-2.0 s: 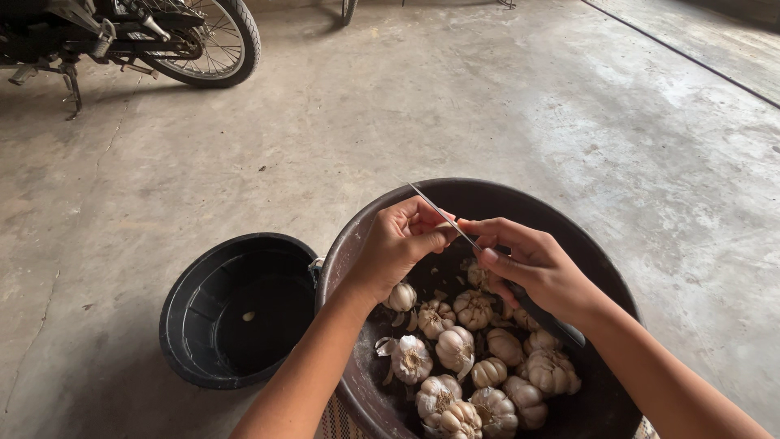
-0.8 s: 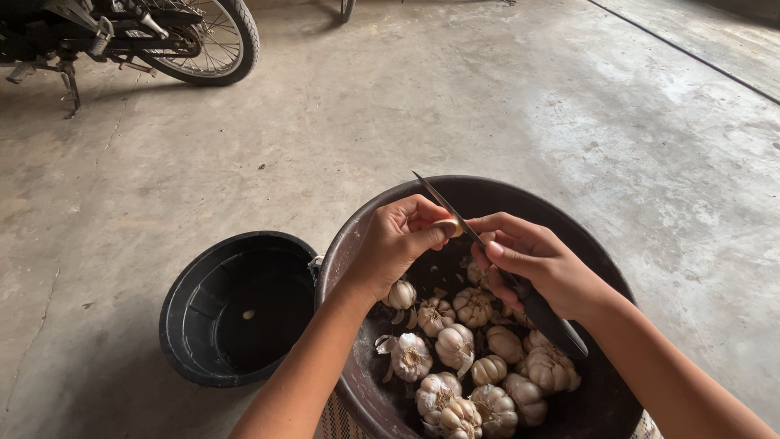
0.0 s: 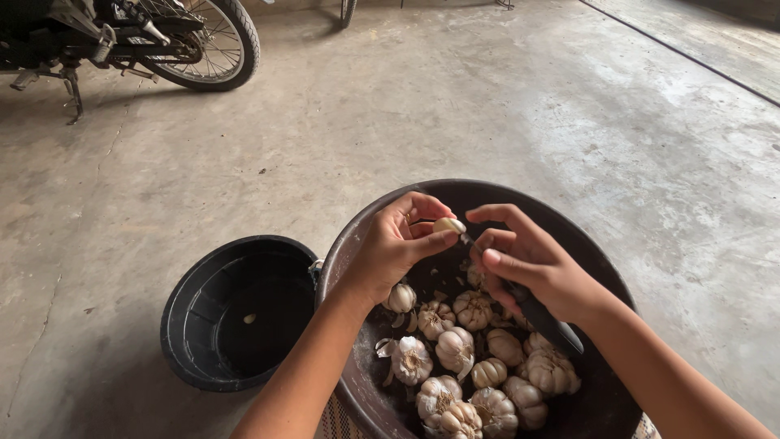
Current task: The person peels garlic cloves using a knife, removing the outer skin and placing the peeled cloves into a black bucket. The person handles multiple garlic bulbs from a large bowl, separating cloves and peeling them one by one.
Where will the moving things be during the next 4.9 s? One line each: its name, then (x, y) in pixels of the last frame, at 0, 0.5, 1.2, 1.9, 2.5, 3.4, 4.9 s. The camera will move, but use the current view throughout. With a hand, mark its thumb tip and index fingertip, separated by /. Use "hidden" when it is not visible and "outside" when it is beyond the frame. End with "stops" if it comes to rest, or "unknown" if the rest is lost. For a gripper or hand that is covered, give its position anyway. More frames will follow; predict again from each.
black-handled knife: (497, 266) (496, 266) (492, 266) (495, 260) (503, 265) (492, 243) (513, 226)
garlic clove: (448, 227) (448, 228) (449, 227) (451, 227) (446, 228) (279, 333) (269, 308)
left hand: (454, 234)/(445, 214) (455, 236)/(446, 219) (455, 238)/(445, 208) (455, 239)/(445, 215) (450, 243)/(445, 216) (279, 218)/(258, 217) (438, 349)/(448, 293)
right hand: (488, 252)/(469, 221) (486, 256)/(460, 225) (482, 259)/(459, 225) (486, 244)/(460, 222) (488, 235)/(490, 241) (475, 210)/(465, 197) (495, 195)/(493, 176)

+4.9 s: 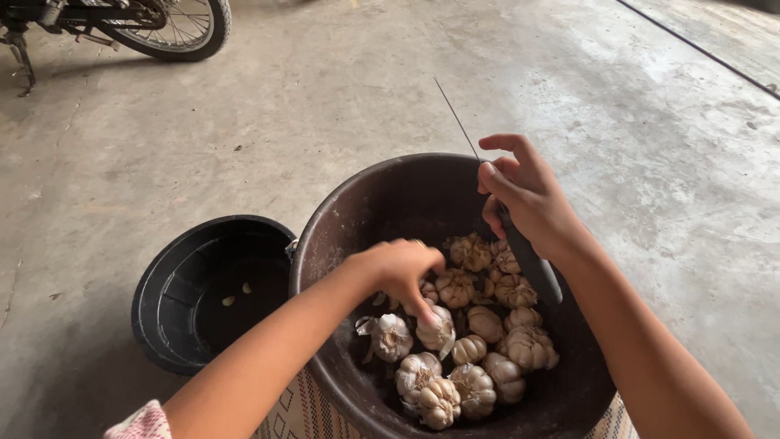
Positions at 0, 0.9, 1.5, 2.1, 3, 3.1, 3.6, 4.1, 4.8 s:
black-handled knife: (500, 199) (505, 191) (508, 189) (481, 230) (475, 245) (475, 245) (497, 226) (468, 244) (476, 238)
left hand: (421, 325)/(432, 269) (475, 287)/(477, 289) (477, 262)/(485, 257) (438, 207)/(436, 195) (443, 215)/(434, 208) (444, 215)/(433, 206) (429, 203)/(429, 184) (439, 216)/(440, 202) (432, 208)/(439, 195)
right hand: (482, 166)/(480, 147) (487, 161)/(488, 141) (494, 158)/(492, 137) (469, 200)/(441, 188) (468, 222)/(438, 206) (470, 222)/(439, 205) (490, 206)/(468, 194) (457, 236)/(439, 196) (466, 219)/(444, 187)

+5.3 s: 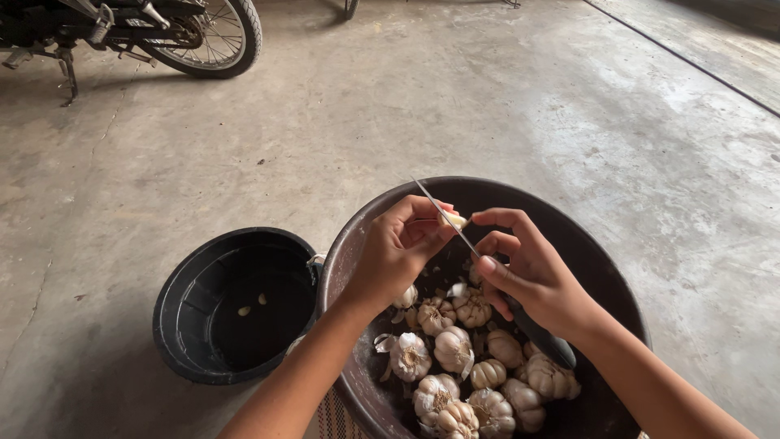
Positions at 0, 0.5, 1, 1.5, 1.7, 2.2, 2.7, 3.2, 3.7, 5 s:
black-handled knife: (491, 273) (500, 264) (492, 267) (494, 269) (495, 267) (493, 263) (494, 270) (512, 255) (489, 279) (506, 268)
garlic clove: (453, 221) (452, 222) (447, 221) (452, 223) (449, 221) (450, 222) (449, 224) (450, 228) (451, 239) (449, 226)
left hand: (452, 230)/(452, 214) (452, 231)/(449, 218) (450, 229)/(449, 217) (450, 228)/(447, 206) (448, 226)/(440, 217) (446, 225)/(438, 218) (446, 225)/(442, 218) (454, 238)/(450, 222) (459, 250)/(448, 232) (452, 233)/(451, 219)
right hand: (482, 260)/(473, 223) (488, 246)/(471, 214) (480, 259)/(461, 220) (484, 257)/(462, 226) (486, 252)/(461, 224) (487, 252)/(465, 225) (491, 252)/(460, 232) (505, 234)/(480, 215) (481, 262)/(454, 231) (490, 242)/(471, 229)

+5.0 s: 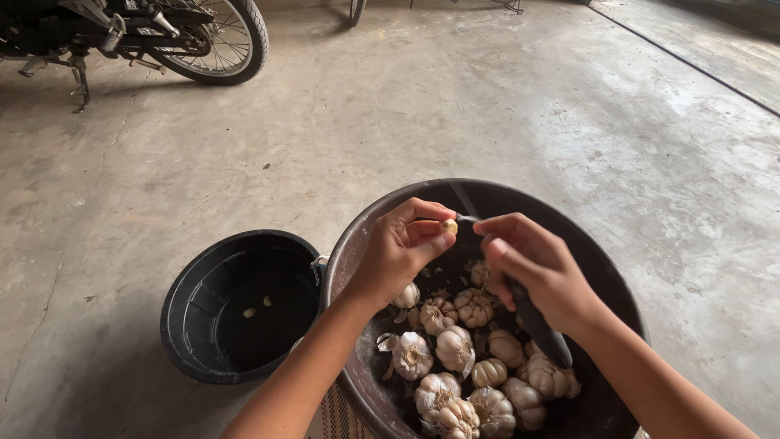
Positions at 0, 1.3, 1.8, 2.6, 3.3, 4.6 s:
black-handled knife: (507, 268) (487, 275) (491, 268) (515, 251) (491, 276) (490, 280)
garlic clove: (450, 227) (453, 225) (450, 229) (445, 222) (420, 244) (440, 240)
left hand: (453, 234)/(452, 220) (453, 235)/(453, 220) (455, 236)/(458, 222) (450, 231)/(444, 212) (456, 246)/(441, 231) (461, 255)/(444, 241)
right hand: (490, 243)/(472, 230) (473, 261)/(460, 228) (481, 250)/(458, 222) (512, 224)/(491, 205) (481, 265)/(453, 234) (475, 262)/(452, 235)

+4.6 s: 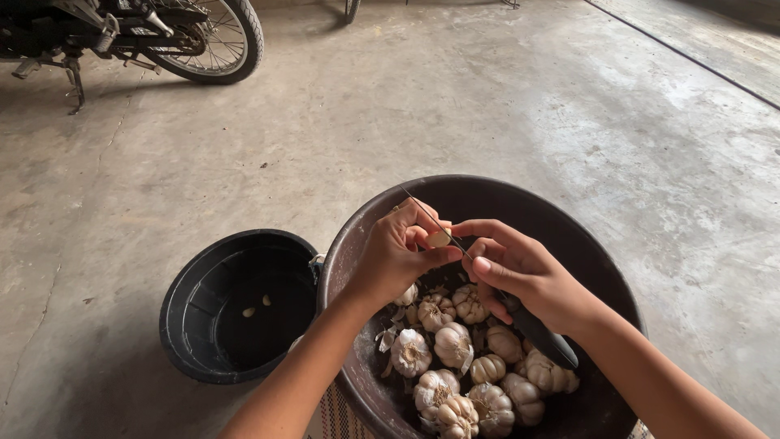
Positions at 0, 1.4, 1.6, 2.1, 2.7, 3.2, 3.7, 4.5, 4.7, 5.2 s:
black-handled knife: (489, 277) (489, 262) (503, 248) (490, 272) (493, 265) (495, 265) (491, 268) (497, 263) (486, 270) (486, 268)
garlic clove: (439, 238) (451, 227) (457, 224) (453, 231) (455, 231) (452, 230) (451, 229) (450, 228) (453, 226) (460, 232)
left hand: (459, 253)/(443, 239) (455, 234)/(449, 226) (454, 239)/(453, 211) (456, 247)/(455, 221) (455, 247)/(454, 226) (456, 237)/(453, 224) (454, 238)/(448, 226) (457, 227)/(453, 217) (455, 235)/(454, 219) (454, 239)/(461, 214)
right hand: (474, 259)/(450, 233) (480, 254)/(458, 222) (500, 235)/(479, 204) (474, 261)/(461, 223) (479, 251)/(459, 221) (485, 244)/(458, 224) (481, 249)/(455, 224) (485, 245)/(463, 228) (475, 264)/(464, 223) (477, 267)/(458, 222)

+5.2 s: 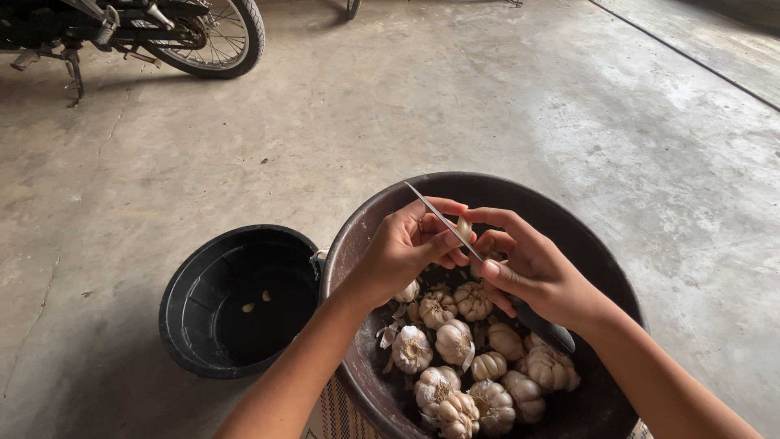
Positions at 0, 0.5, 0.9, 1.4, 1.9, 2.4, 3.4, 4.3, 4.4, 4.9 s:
black-handled knife: (489, 266) (490, 265) (491, 264) (512, 243) (494, 266) (497, 260) (492, 263) (493, 263) (493, 263) (495, 254)
left hand: (457, 236)/(464, 211) (456, 236)/(461, 219) (456, 232)/(459, 218) (459, 235)/(464, 210) (460, 240)/(462, 223) (461, 241)/(455, 226) (462, 241)/(453, 230) (463, 240)/(452, 228) (462, 237)/(450, 228) (461, 236)/(454, 217)
right hand: (480, 265)/(461, 219) (485, 259)/(464, 222) (488, 261)/(466, 223) (513, 228)/(491, 207) (482, 255)/(466, 222) (491, 245)/(462, 221) (482, 257)/(460, 221) (484, 258)/(461, 221) (483, 255)/(459, 223) (495, 239)/(468, 214)

